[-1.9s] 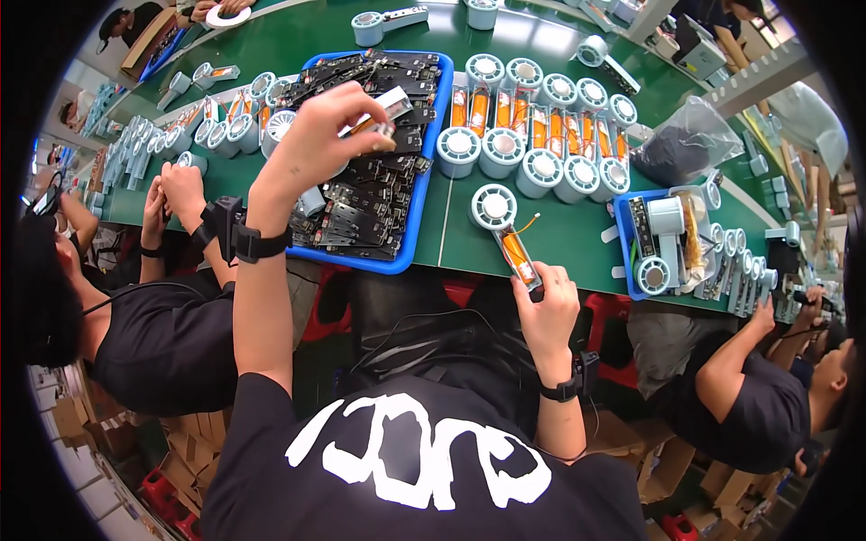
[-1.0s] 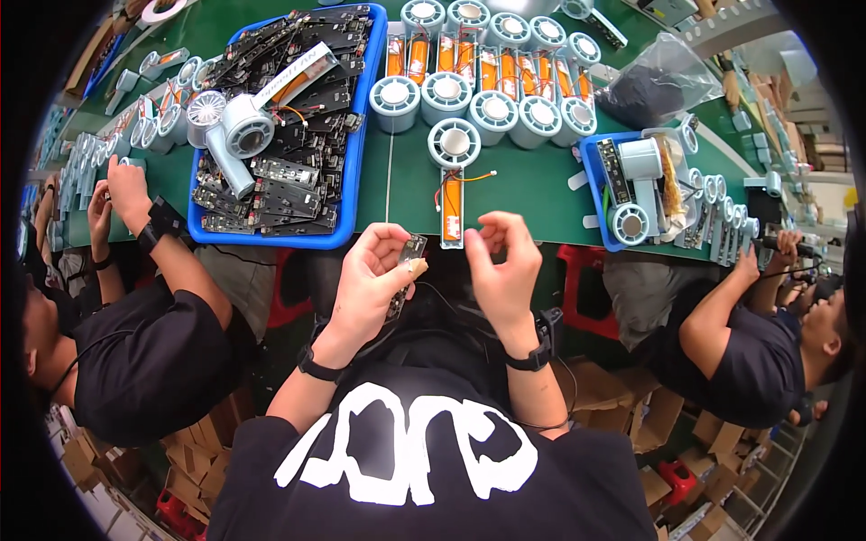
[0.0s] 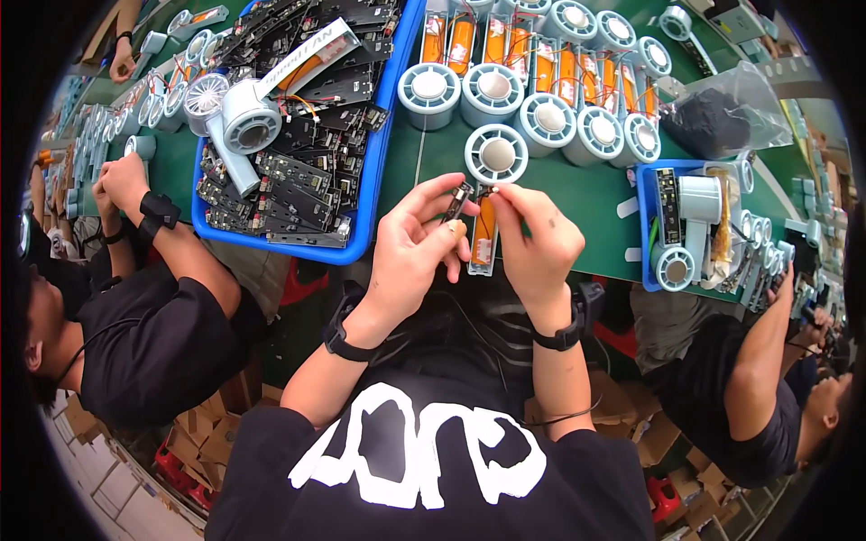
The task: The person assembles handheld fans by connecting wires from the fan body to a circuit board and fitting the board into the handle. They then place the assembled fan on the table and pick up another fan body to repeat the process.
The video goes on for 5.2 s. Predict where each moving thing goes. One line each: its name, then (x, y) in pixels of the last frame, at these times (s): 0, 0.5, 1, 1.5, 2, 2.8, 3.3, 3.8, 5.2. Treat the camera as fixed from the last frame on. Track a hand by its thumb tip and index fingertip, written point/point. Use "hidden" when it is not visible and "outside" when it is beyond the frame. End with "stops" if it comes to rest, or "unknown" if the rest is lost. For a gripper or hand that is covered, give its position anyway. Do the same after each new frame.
narrow black circuit board: (453, 210) (452, 206) (463, 202) (464, 207) (469, 216) (461, 220) (483, 228) (537, 237) (537, 235)
left hand: (459, 225)/(460, 177) (450, 219)/(465, 177) (454, 216)/(467, 173) (449, 225)/(462, 181) (455, 227)/(472, 193) (459, 229)/(476, 194) (466, 248)/(476, 196) (455, 237)/(454, 198) (500, 229)/(507, 216)
right hand: (499, 194)/(504, 186) (483, 206)/(480, 195) (483, 205)/(484, 198) (484, 213)/(484, 198) (494, 214)/(491, 200) (492, 213)/(496, 204) (487, 250)/(507, 221) (520, 248)/(535, 206) (525, 247)/(538, 207)

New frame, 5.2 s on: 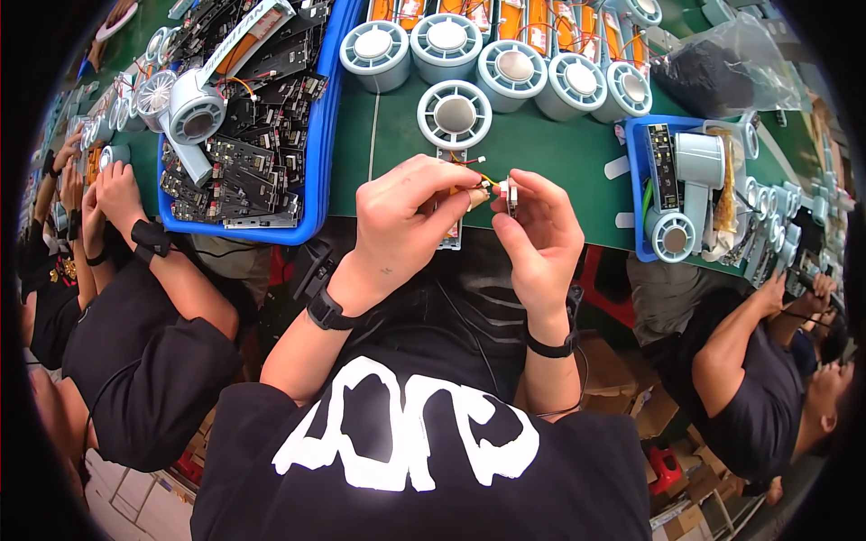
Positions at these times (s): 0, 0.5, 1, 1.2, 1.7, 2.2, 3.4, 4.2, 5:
narrow black circuit board: (511, 200) (526, 192) (528, 189) (527, 193) (513, 203) (512, 201) (532, 192) (526, 194) (526, 185)
left hand: (468, 195)/(474, 180) (442, 213)/(448, 207) (428, 147)/(428, 138) (469, 182)/(465, 170) (480, 200)/(486, 190) (481, 193)/(487, 185) (473, 190)/(465, 163) (480, 196)/(479, 183) (474, 195)/(477, 182)
right hand: (498, 214)/(511, 168) (513, 207)/(524, 165) (517, 204)/(527, 163) (513, 209)/(526, 167) (504, 219)/(514, 182) (506, 212)/(512, 177) (530, 209)/(526, 174) (517, 202)/(522, 171) (505, 202)/(526, 174)

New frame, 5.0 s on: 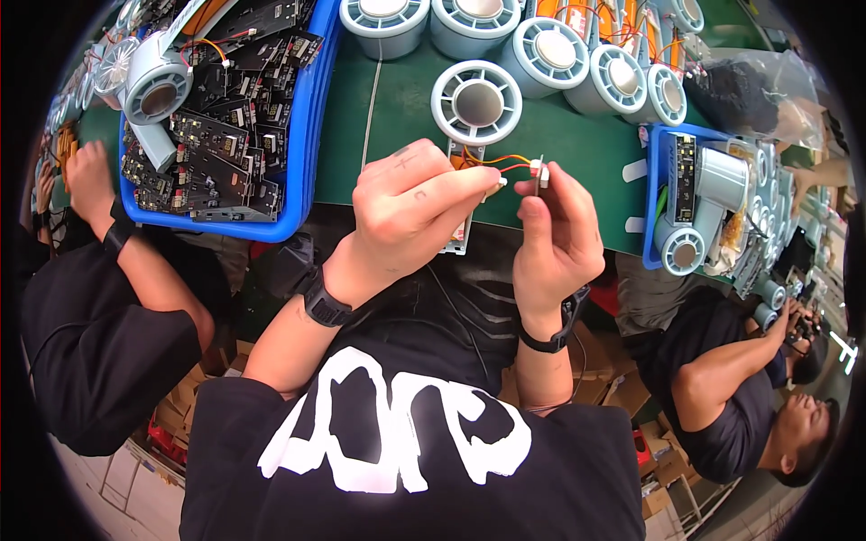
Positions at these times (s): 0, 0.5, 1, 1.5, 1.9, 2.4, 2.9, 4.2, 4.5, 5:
light blue handheld fan body with orange battery: (472, 139) (472, 139) (472, 139) (472, 139) (472, 139) (472, 139) (472, 139) (476, 138) (481, 141) (493, 123)
narrow black circuit board: (541, 180) (524, 190) (529, 195) (530, 192) (524, 193) (500, 185) (508, 210) (496, 180) (495, 184) (504, 149)
left hand: (483, 187)/(492, 175) (495, 186)/(500, 174) (494, 193)/(506, 178) (495, 193)/(517, 173) (467, 172)/(477, 148) (471, 151)/(465, 136) (462, 159)/(474, 140) (437, 165)/(459, 137) (436, 174)/(462, 149) (440, 167)/(475, 141)
right hand: (515, 196)/(542, 168) (512, 205)/(526, 177) (525, 205)/(531, 174) (525, 205)/(527, 173) (526, 189)/(514, 158) (500, 191)/(495, 164) (518, 174)/(497, 162) (482, 166)/(501, 145) (483, 163)/(504, 153) (481, 147)/(505, 134)

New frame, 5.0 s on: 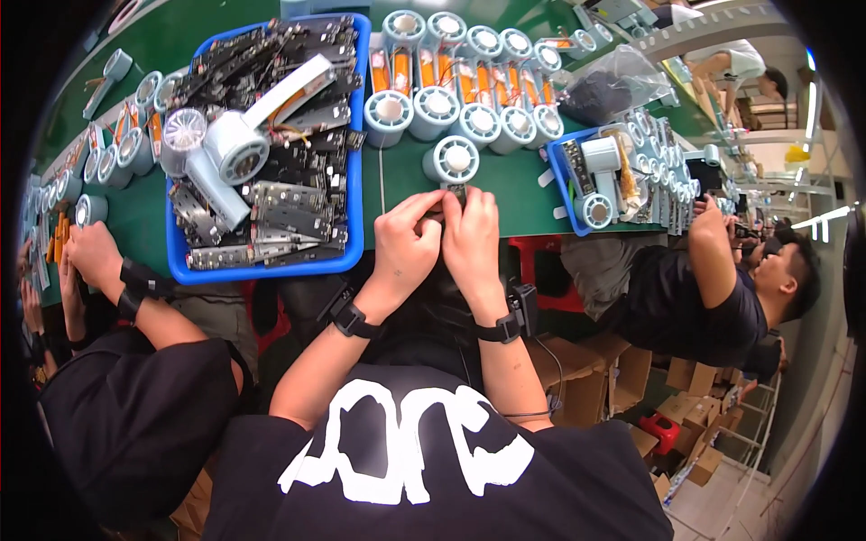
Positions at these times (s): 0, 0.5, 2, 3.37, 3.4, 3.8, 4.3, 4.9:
light blue handheld fan body with orange battery: (453, 180) (611, 160) (678, 68) hidden hidden hidden hidden hidden
narrow black circuit board: hidden hidden hidden hidden hidden (361, 253) (370, 319) (347, 314)
light blue handheld fan body with loose wires: (108, 78) (108, 78) (108, 78) (108, 78) (108, 78) (108, 78) (108, 78) outside
left hand: (424, 220)/(441, 197) (429, 221)/(445, 213) (434, 231)/(441, 223) (317, 258)/(295, 228) (316, 258)/(293, 228) (344, 272)/(306, 239) (383, 318)/(362, 302) (372, 314)/(350, 293)
right hand: (444, 201)/(456, 189) (624, 177)/(573, 175) (662, 60)/(663, 61) (329, 209)/(327, 188) (329, 209)/(327, 189) (385, 246)/(390, 234) outside outside

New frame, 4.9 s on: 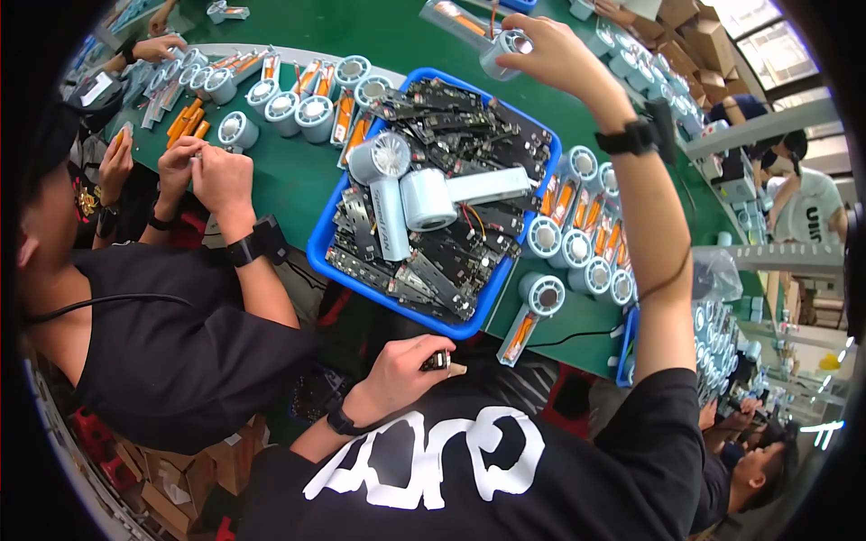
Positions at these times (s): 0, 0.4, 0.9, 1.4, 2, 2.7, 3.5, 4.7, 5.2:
light blue handheld fan body with orange battery: (532, 312) (532, 312) (532, 312) (532, 312) (532, 312) (532, 312) (533, 311) (557, 321) (557, 321)
narrow black circuit board: (437, 361) (457, 377) (468, 367) (474, 364) (445, 382) (454, 372) (509, 339) (495, 338) (501, 336)
light blue handheld fan body with loose wires: (484, 39) (475, 122) (475, 112) (471, 103) (456, 131) stops
left hand: (456, 370)/(450, 348) (471, 388)/(472, 368) (487, 382)/(486, 363) (489, 375)/(489, 362) (463, 392)/(457, 367) (472, 384)/(465, 368) (534, 346)/(523, 308) (514, 342)/(515, 335) (524, 348)/(519, 338)
right hand: (500, 61)/(495, 31) (497, 132)/(485, 91) (494, 132)/(484, 87) (496, 118)/(498, 77) (491, 152)/(485, 101) (551, 360)/(558, 338) (515, 334)/(528, 312) (531, 347)/(536, 340) (536, 351)/(545, 350)

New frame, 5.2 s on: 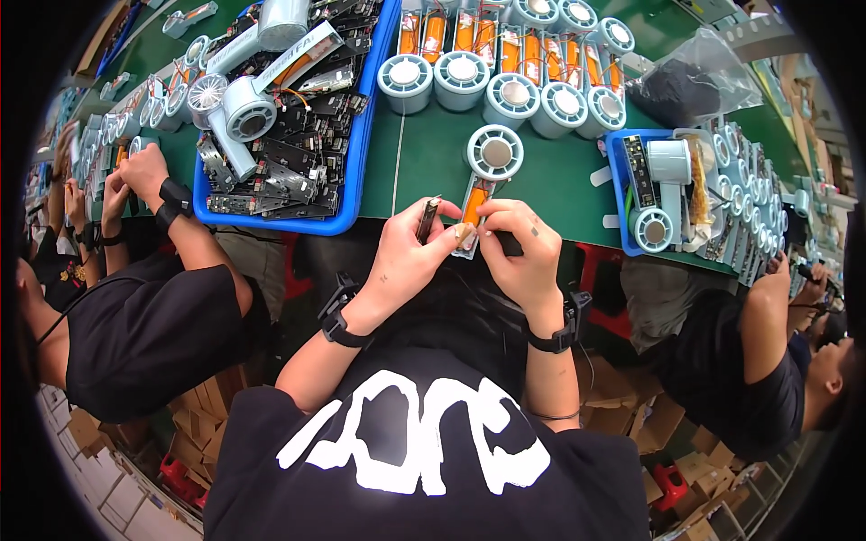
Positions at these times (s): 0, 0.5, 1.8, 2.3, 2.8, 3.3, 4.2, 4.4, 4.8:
narrow black circuit board: (428, 220) (417, 227) (437, 213) (442, 208) (448, 212) (445, 205) stops
left hand: (463, 228)/(458, 218) (413, 201)/(448, 212) (439, 209)/(447, 202) (446, 212)/(450, 203) (451, 211)/(461, 211) (450, 203)/(460, 200) (450, 208)/(455, 184) stops
right hand: (478, 227)/(483, 222) (465, 225)/(458, 213) (457, 205)/(460, 203) (464, 210)/(463, 205) (478, 215)/(473, 206) (465, 210)/(465, 206) (467, 200)/(472, 197) stops

